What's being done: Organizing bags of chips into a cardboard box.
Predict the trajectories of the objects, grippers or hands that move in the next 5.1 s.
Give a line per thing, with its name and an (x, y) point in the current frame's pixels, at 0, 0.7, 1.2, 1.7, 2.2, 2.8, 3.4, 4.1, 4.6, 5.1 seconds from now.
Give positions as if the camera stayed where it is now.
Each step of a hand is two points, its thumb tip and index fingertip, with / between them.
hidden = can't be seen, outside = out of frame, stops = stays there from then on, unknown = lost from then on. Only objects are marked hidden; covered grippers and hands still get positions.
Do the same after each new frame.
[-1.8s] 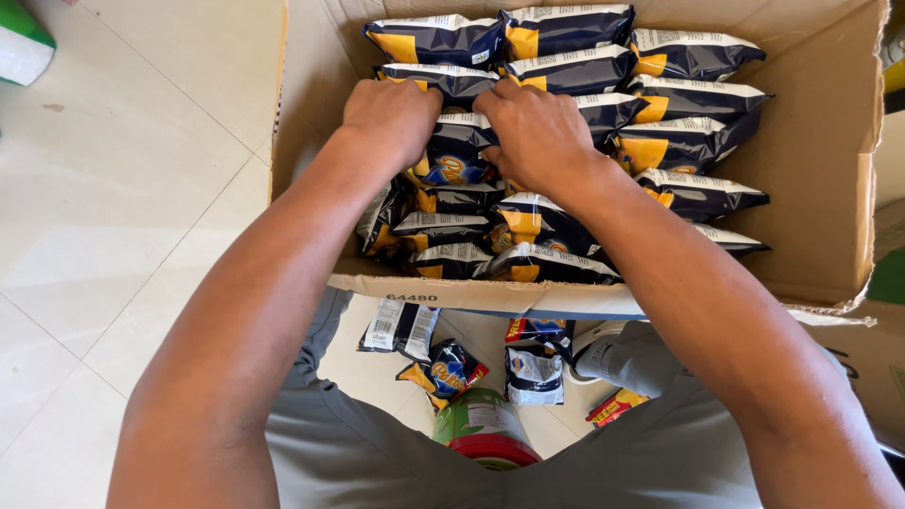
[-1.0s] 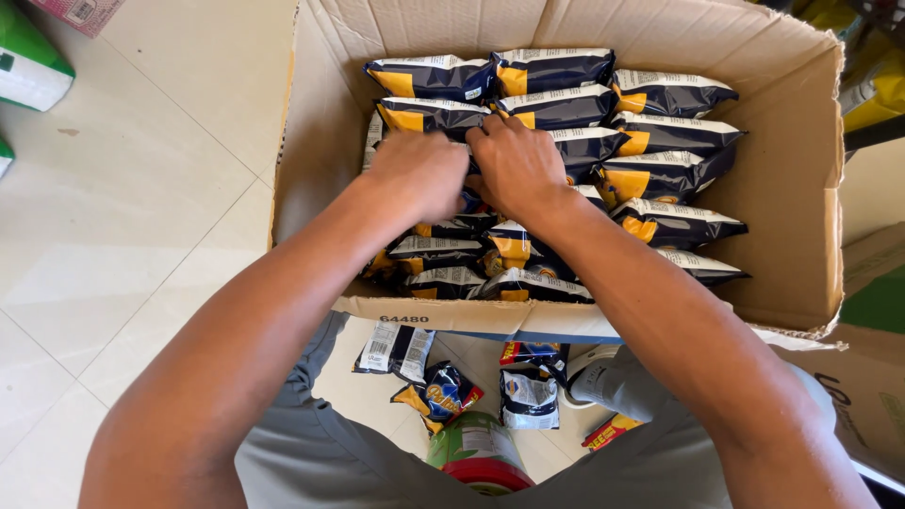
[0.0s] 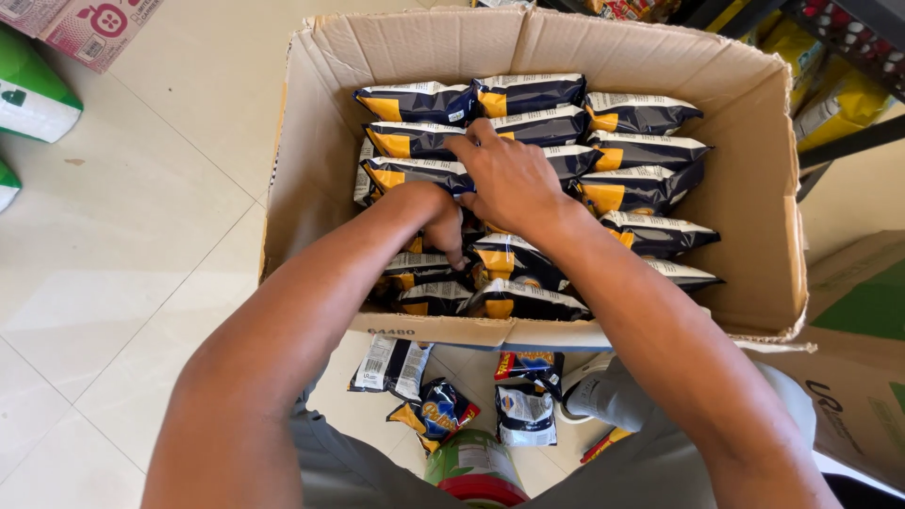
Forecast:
navy and yellow Piattos chip bag: (436, 413) (436, 413) (436, 413) (436, 413) (433, 403) (448, 409) (478, 420) outside outside outside
left hand: (456, 271)/(440, 245) (496, 373)/(478, 372) (459, 382)/(442, 370) (434, 409)/(422, 401) (445, 416)/(435, 399) (443, 427)/(432, 383) (458, 422)/(450, 369) (464, 484)/(460, 421) outside/(454, 448) outside/(468, 455)
right hand: (468, 201)/(452, 141) (455, 392)/(457, 370) (473, 382)/(482, 363) (445, 384)/(452, 361) (442, 399)/(437, 373) (462, 401)/(460, 390) (483, 394)/(485, 384) (496, 487)/(476, 393) (485, 482)/(474, 413) (521, 438)/(517, 388)

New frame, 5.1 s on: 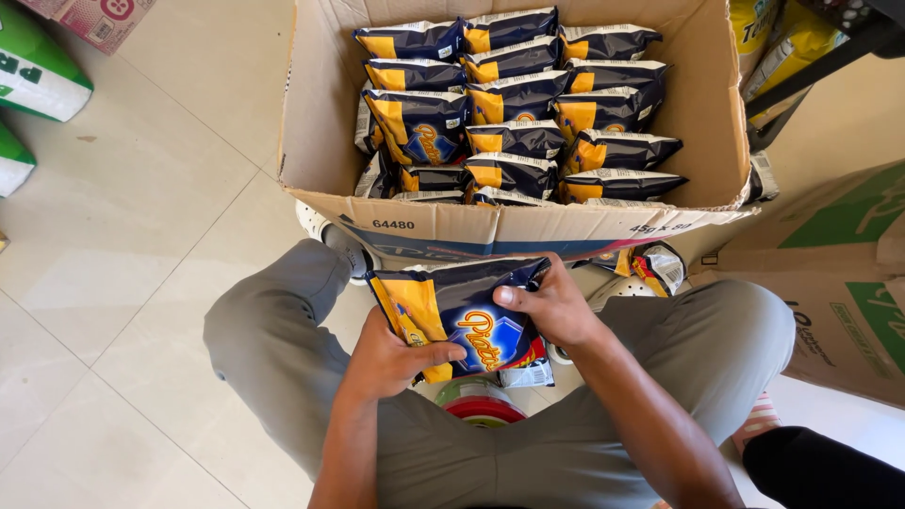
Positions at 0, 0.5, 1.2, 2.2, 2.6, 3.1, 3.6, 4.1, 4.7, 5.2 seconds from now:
navy and yellow Piattos chip bag: (460, 315) (467, 208) (445, 79) (426, 160) (432, 175) (429, 181) (430, 179) (410, 176) stops
left hand: (461, 354)/(453, 303) (456, 281)/(430, 200) (404, 143)/(380, 87) (391, 152)/(391, 120) (395, 149)/(405, 128) (395, 150)/(400, 137) (408, 156)/(408, 111) (449, 239)/(445, 228) (451, 231)/(445, 201) (462, 199)/(447, 190)
right hand: (497, 294)/(495, 266) (498, 223)/(497, 190) (477, 96)/(464, 8) (450, 157)/(438, 125) (458, 175)/(447, 144) (448, 179)/(428, 113) (445, 184)/(435, 104) (447, 183)/(435, 103) (450, 174)/(437, 100) (461, 129)/(450, 88)

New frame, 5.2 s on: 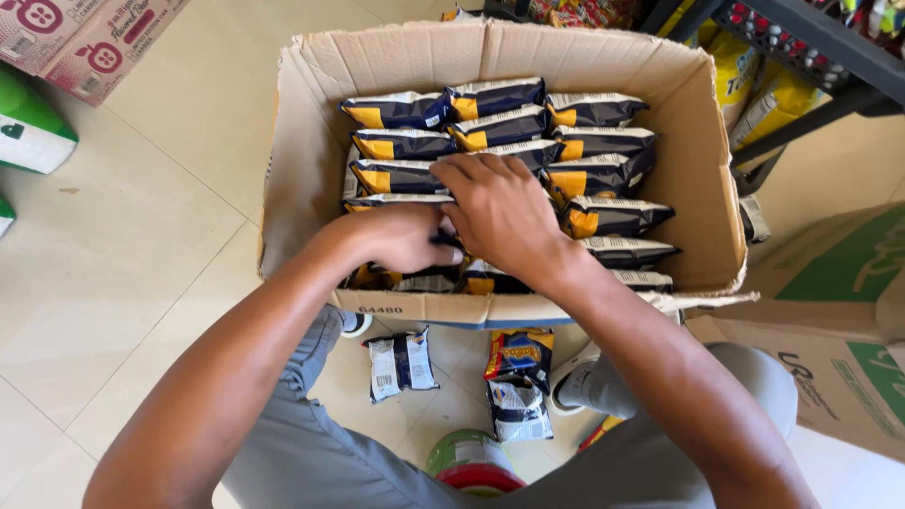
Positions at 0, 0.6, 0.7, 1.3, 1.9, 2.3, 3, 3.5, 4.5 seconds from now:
navy and yellow Piattos chip bag: (519, 355) (519, 355) (519, 355) (533, 358) (525, 365) (516, 360) (507, 359) (516, 358) (551, 426)
left hand: (457, 270)/(441, 255) (553, 468)/(527, 447) (537, 437)/(529, 414) (511, 378)/(487, 359) (514, 363)/(502, 364) (522, 380)/(501, 347) (510, 385)/(485, 359) (509, 378)/(501, 354) (562, 460)/(548, 397)
right hand: (454, 209)/(441, 170) (532, 405)/(536, 399) (528, 415)/(527, 406) (549, 374)/(556, 368) (539, 383)/(541, 363) (532, 400)/(522, 369) (535, 398)/(510, 371) (518, 378)/(537, 338) (575, 460)/(566, 412)

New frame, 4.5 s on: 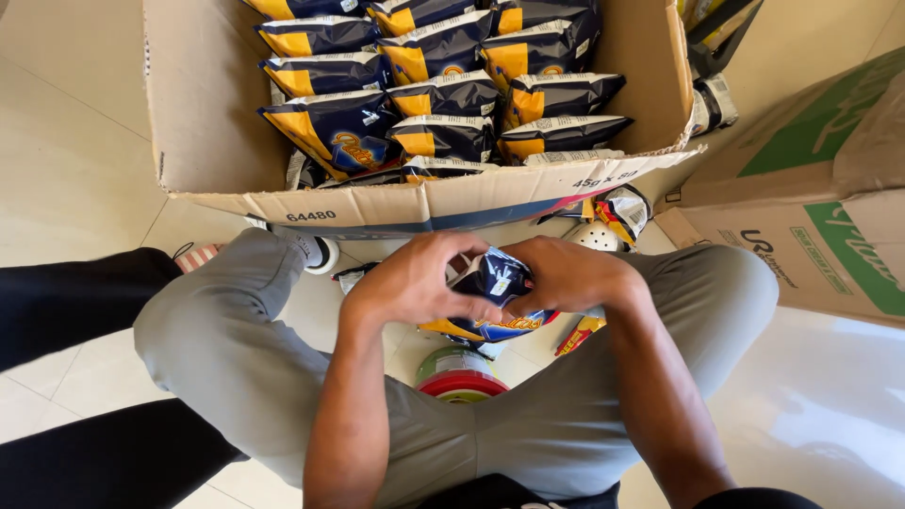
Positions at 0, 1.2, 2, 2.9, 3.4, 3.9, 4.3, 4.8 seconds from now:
navy and yellow Piattos chip bag: (489, 297) (312, 144) (349, 173) (362, 190) (369, 194) (344, 186) stops
left hand: (494, 318)/(481, 267) (258, 177)/(255, 116) (288, 191)/(293, 156) (318, 178)/(321, 156) (317, 168)/(316, 144) (355, 203)/(347, 195) (367, 230)/(359, 236) (352, 206)/(338, 210)
right hand: (512, 322)/(504, 283) (341, 139)/(318, 83) (372, 291)/(406, 249) (352, 189)/(337, 101) (354, 199)/(331, 106) (365, 187)/(332, 102) (368, 181)/(332, 100) (359, 182)/(335, 116)

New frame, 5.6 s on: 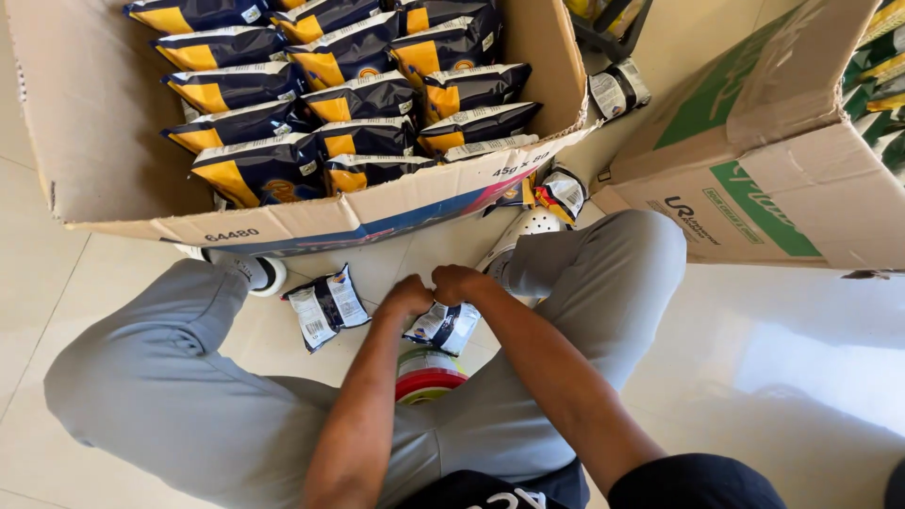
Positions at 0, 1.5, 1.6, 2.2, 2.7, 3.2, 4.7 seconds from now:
navy and yellow Piattos chip bag: (444, 324) (458, 325) (456, 324) (455, 312) (398, 319) (406, 335) (404, 303)
left hand: (436, 294)/(425, 290) (429, 321)/(432, 326) (429, 321)/(433, 327) (432, 302)/(433, 301) (381, 300)/(387, 296) (342, 310)/(345, 309) (396, 366)/(382, 265)
right hand: (435, 297)/(443, 290) (467, 313)/(458, 295) (465, 311)/(457, 293) (454, 297)/(463, 283) (419, 303)/(402, 257) (430, 320)/(394, 283) (435, 332)/(414, 273)

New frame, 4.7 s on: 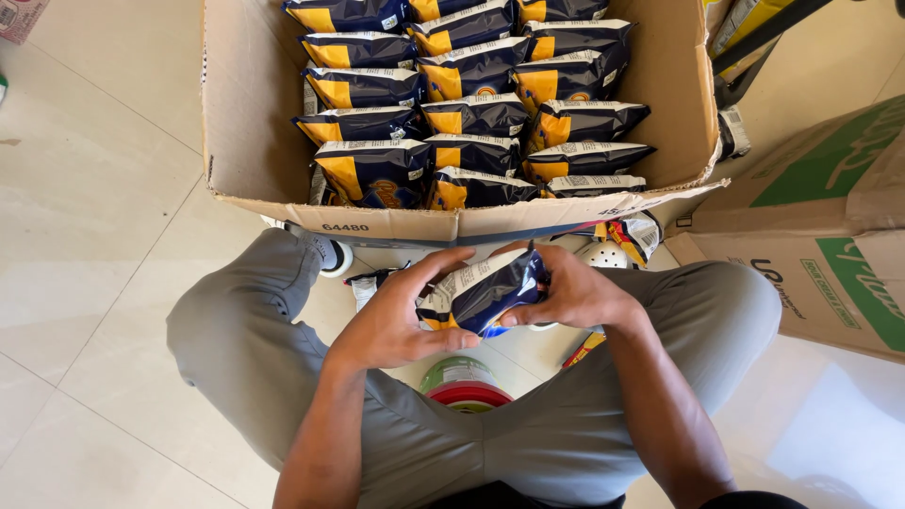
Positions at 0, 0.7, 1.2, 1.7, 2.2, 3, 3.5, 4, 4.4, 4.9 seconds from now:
navy and yellow Piattos chip bag: (482, 293) (486, 284) (486, 277) (486, 276) (472, 292) (465, 263) (384, 99) (394, 155) (402, 176) (396, 211)
left hand: (473, 349)/(473, 253) (473, 339)/(466, 267) (465, 305)/(446, 256) (461, 303)/(446, 256) (461, 302)/(441, 256) (425, 334)/(420, 219) (310, 175)/(313, 62) (322, 171)/(347, 125) (348, 181)/(367, 162) (357, 214)/(377, 193)
right hand: (506, 326)/(492, 267) (514, 317)/(499, 256) (514, 309)/(506, 257) (514, 304)/(507, 256) (497, 316)/(485, 266) (506, 308)/(473, 218) (449, 135)/(445, 30) (460, 153)/(428, 89) (429, 190)/(419, 144) (460, 265)/(436, 241)

